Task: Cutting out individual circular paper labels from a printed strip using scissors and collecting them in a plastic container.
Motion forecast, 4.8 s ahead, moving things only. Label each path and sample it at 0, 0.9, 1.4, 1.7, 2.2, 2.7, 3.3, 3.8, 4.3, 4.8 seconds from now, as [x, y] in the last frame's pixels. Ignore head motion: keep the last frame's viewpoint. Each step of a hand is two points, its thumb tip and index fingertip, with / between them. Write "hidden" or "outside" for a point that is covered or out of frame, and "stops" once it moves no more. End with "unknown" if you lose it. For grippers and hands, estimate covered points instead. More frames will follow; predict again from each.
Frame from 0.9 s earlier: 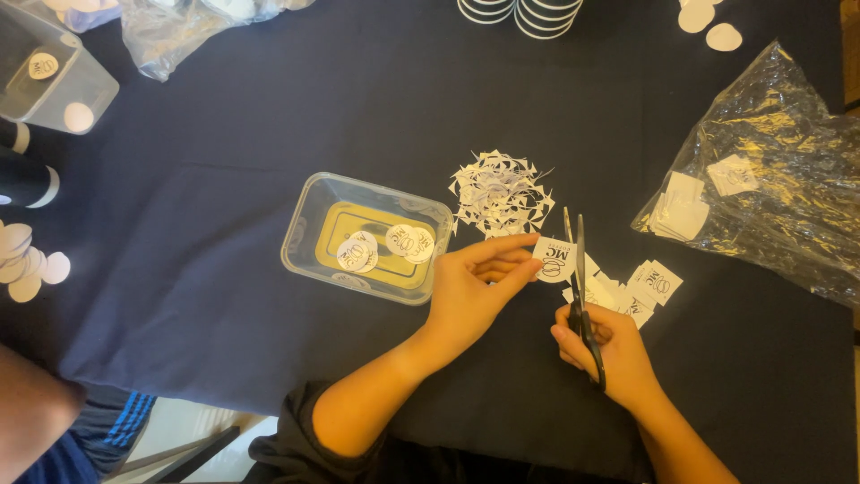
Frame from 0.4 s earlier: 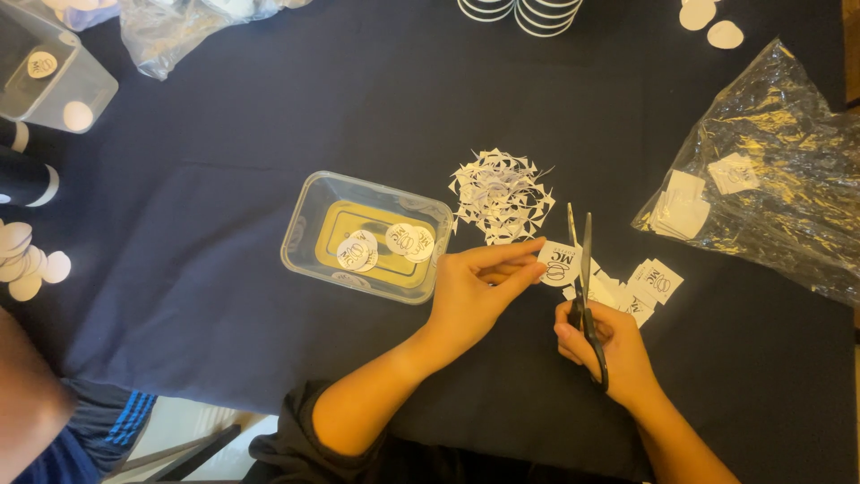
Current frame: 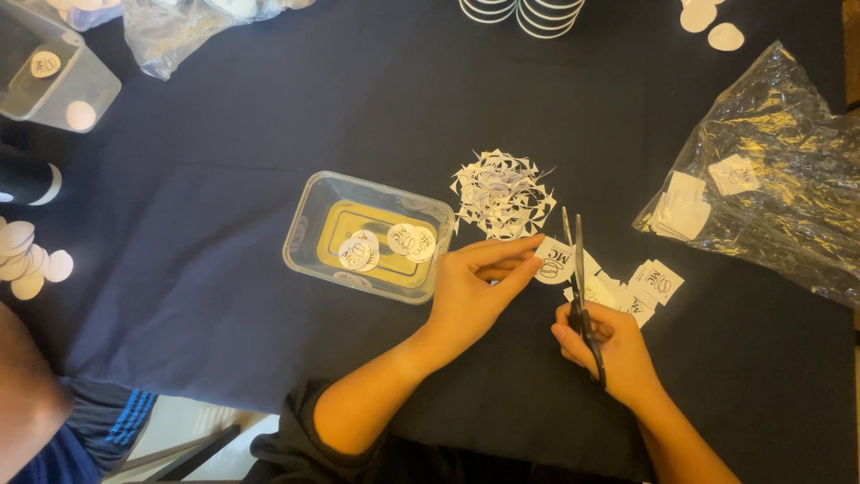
left hand: [537, 262]/[542, 237] [539, 270]/[547, 247] [542, 264]/[537, 249] [548, 277]/[548, 248] [551, 282]/[553, 253] [545, 274]/[548, 246] [540, 268]/[545, 247] [546, 280]/[553, 261] [544, 278]/[553, 258] [550, 271]/[543, 257]

